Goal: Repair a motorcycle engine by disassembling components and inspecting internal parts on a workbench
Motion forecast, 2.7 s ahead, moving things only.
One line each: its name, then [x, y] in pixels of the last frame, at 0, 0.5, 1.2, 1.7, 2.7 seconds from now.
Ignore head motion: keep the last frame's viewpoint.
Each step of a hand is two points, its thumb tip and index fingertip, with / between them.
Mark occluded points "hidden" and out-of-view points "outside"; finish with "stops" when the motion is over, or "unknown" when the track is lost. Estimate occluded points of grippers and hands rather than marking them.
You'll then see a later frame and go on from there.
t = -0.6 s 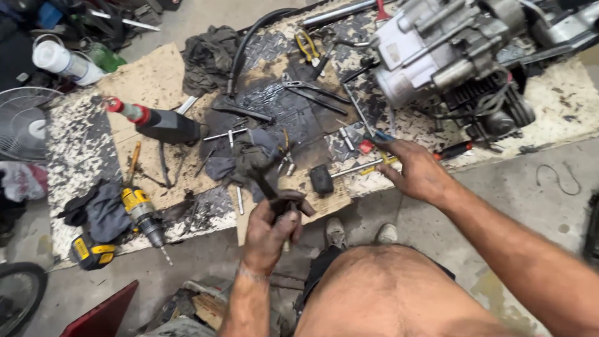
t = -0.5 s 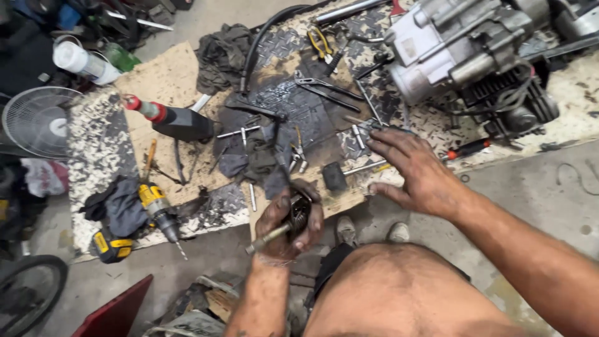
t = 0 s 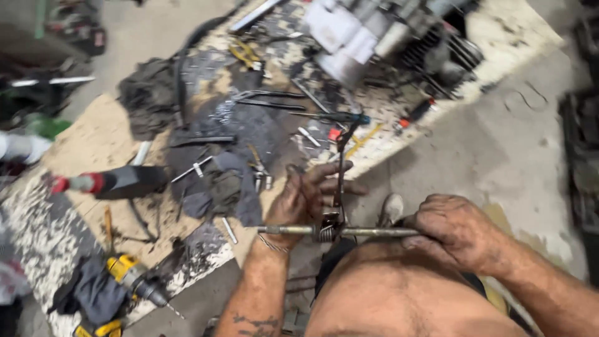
gear shift shaft with spring and lever arm: [331, 227] [535, 224] outside outside outside
left hand: [294, 170]/[351, 169] [534, 166]/[540, 108] outside outside outside
right hand: [406, 243]/[415, 234] outside outside outside outside

